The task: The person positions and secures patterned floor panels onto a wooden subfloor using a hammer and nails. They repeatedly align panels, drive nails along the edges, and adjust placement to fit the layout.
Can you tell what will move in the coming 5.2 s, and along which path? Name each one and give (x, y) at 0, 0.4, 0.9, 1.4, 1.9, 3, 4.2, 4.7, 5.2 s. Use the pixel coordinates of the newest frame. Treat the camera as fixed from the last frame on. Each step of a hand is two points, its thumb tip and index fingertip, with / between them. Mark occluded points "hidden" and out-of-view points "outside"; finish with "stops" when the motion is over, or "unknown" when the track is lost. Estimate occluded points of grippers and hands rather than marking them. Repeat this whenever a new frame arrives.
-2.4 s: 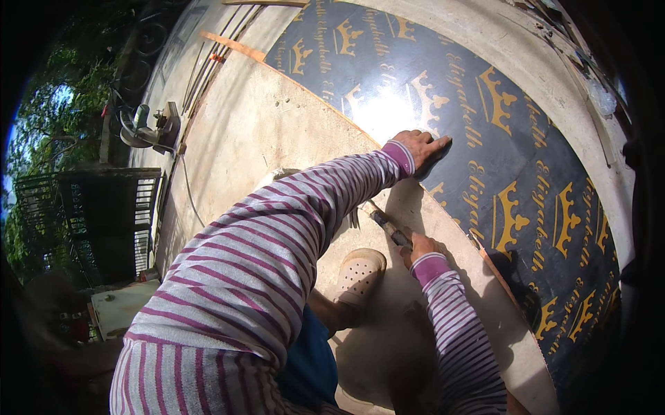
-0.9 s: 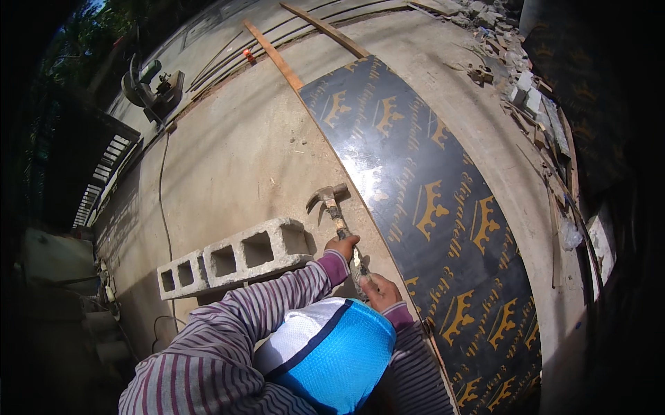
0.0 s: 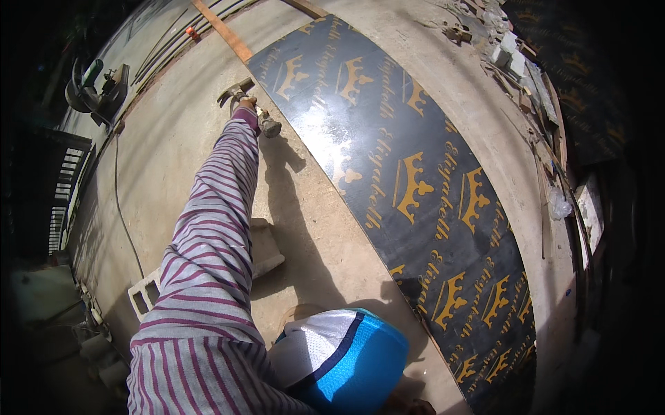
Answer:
claw hammer with taped handle: (247, 106) (243, 120) (550, 285) outside outside outside outside outside outside
left hand: (251, 96)/(253, 100) (259, 115)/(255, 126) (555, 286)/(544, 290) (461, 340)/(467, 333) (449, 387)/(446, 384) (481, 393)/(480, 393) outside stops
right hand: (414, 404)/(413, 400) (426, 397)/(428, 391) (504, 339)/(533, 310) outside outside outside outside outside outside

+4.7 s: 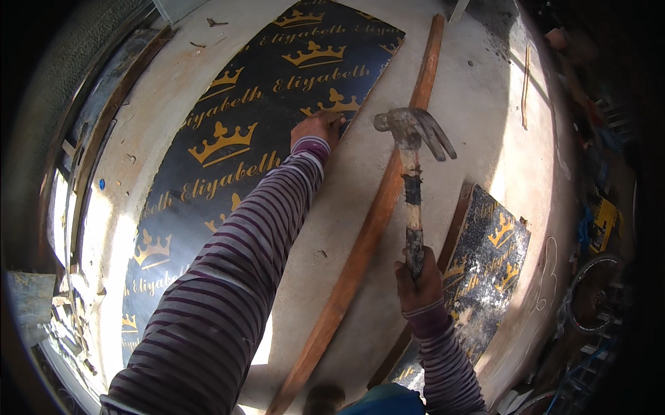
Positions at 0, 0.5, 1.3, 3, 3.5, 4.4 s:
claw hammer with taped handle: (412, 192) (367, 153) (361, 144) (348, 279) (378, 349) (296, 310)
left hand: (340, 121)/(337, 119) (342, 124)/(338, 122) (313, 111)/(305, 94) (217, 311)/(216, 304) (251, 252)/(249, 247) (275, 240)/(273, 233)
right hand: (400, 266)/(409, 253) (380, 217)/(390, 199) (379, 201)/(390, 186) (361, 273)/(362, 269) (378, 367)/(382, 359) (335, 324)/(341, 309)

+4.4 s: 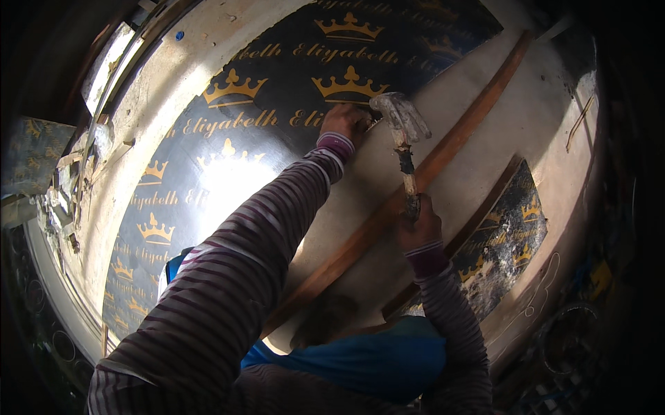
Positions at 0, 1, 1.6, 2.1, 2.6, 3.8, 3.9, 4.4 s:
claw hammer with taped handle: (405, 161) (399, 154) (419, 140) (351, 100) hidden (229, 125) stops
left hand: (365, 122)/(365, 116) (318, 149)/(304, 116) (307, 162)/(295, 126) (152, 204)/(136, 211) (155, 207)/(138, 213) (133, 237)/(134, 244) stops
right hand: (402, 212)/(411, 198) (404, 194)/(415, 178) (422, 184)/(427, 173) (361, 134)/(357, 120) (242, 134)/(249, 124) (200, 119)/(204, 112) (160, 148)/(166, 143) (162, 174)/(167, 173)

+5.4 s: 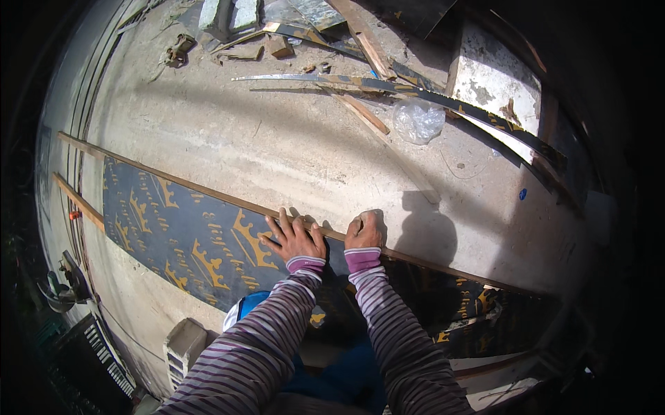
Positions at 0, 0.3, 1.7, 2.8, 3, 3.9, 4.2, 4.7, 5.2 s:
claw hammer with taped handle: (468, 323) (468, 323) (468, 323) (468, 323) (468, 323) (472, 321) (446, 366) (385, 405) (405, 387)
small metal nail: hidden hidden (272, 220) hidden hidden hidden hidden (420, 338) (416, 352)
left hand: (312, 225)/(298, 219) (266, 198)/(244, 183) (265, 222)/(269, 209) (332, 305)/(334, 301) (346, 300)/(350, 295) (351, 281)/(344, 278) (353, 278)/(348, 272) (416, 340)/(420, 335) (414, 351)/(417, 347)
right hand: (356, 218)/(361, 218) (345, 224)/(349, 223) (345, 231)/(350, 230) (402, 296)/(421, 289) (403, 286)/(425, 276) (447, 309)/(458, 315) (426, 367)/(431, 362) (354, 411)/(362, 404) (381, 394)/(389, 390)

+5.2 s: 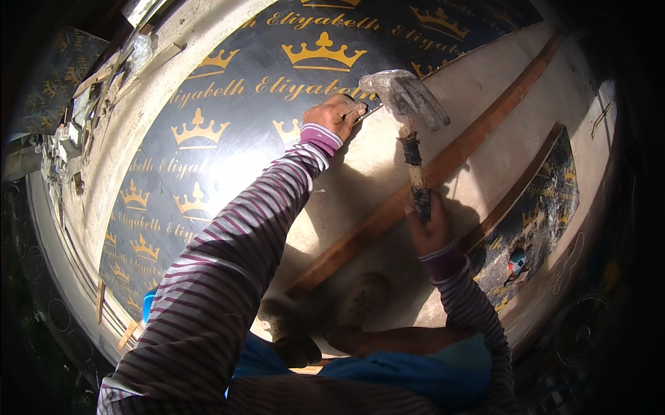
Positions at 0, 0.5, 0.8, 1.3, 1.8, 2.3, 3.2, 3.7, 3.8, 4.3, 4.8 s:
claw hammer with taped handle: (412, 156) (401, 153) (429, 169) (408, 152) (396, 127) (414, 145) (415, 136) (398, 226) (385, 235) (372, 229) (362, 220)
small metal nail: hidden hidden hidden hidden hidden (162, 188) (183, 178) (237, 196) (249, 199) (308, 218) (310, 217)
left hand: (361, 112)/(360, 107) (365, 116)/(358, 108) (337, 141)/(325, 107) (335, 142)/(328, 111) (333, 142)/(327, 112) (335, 139)/(328, 112) (198, 180)/(192, 176) (283, 230)/(276, 225) (295, 233)/(287, 229) (310, 222)/(302, 221) (313, 222)/(303, 220)
right hand: (410, 210)/(418, 194) (412, 207)/(420, 186) (422, 216)/(429, 199) (428, 198)/(432, 183) (410, 192)/(416, 175) (426, 190)/(427, 169) (416, 185)/(425, 169) (404, 262)/(406, 251) (400, 270)/(402, 259) (395, 261)/(393, 246) (396, 254)/(391, 235)

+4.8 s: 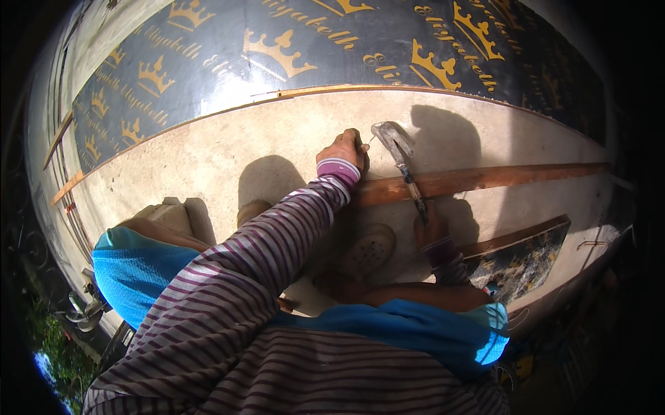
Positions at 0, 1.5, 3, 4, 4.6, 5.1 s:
claw hammer with taped handle: (406, 174) (406, 184) (504, 138) (344, 156) (348, 130) (364, 142)
small metal nail: (370, 140) hidden (251, 63) (283, 86) (293, 82) hidden
left hand: (367, 146)/(354, 139) (364, 143)/(354, 139) (255, 65)/(255, 61) (294, 87)/(296, 85) (294, 83)/(299, 78) (255, 77)/(257, 60)
right hand: (417, 222)/(422, 203) (419, 222)/(422, 206) (502, 208)/(501, 197) (344, 202)/(352, 194) (354, 184)/(362, 174) (358, 187)/(368, 178)

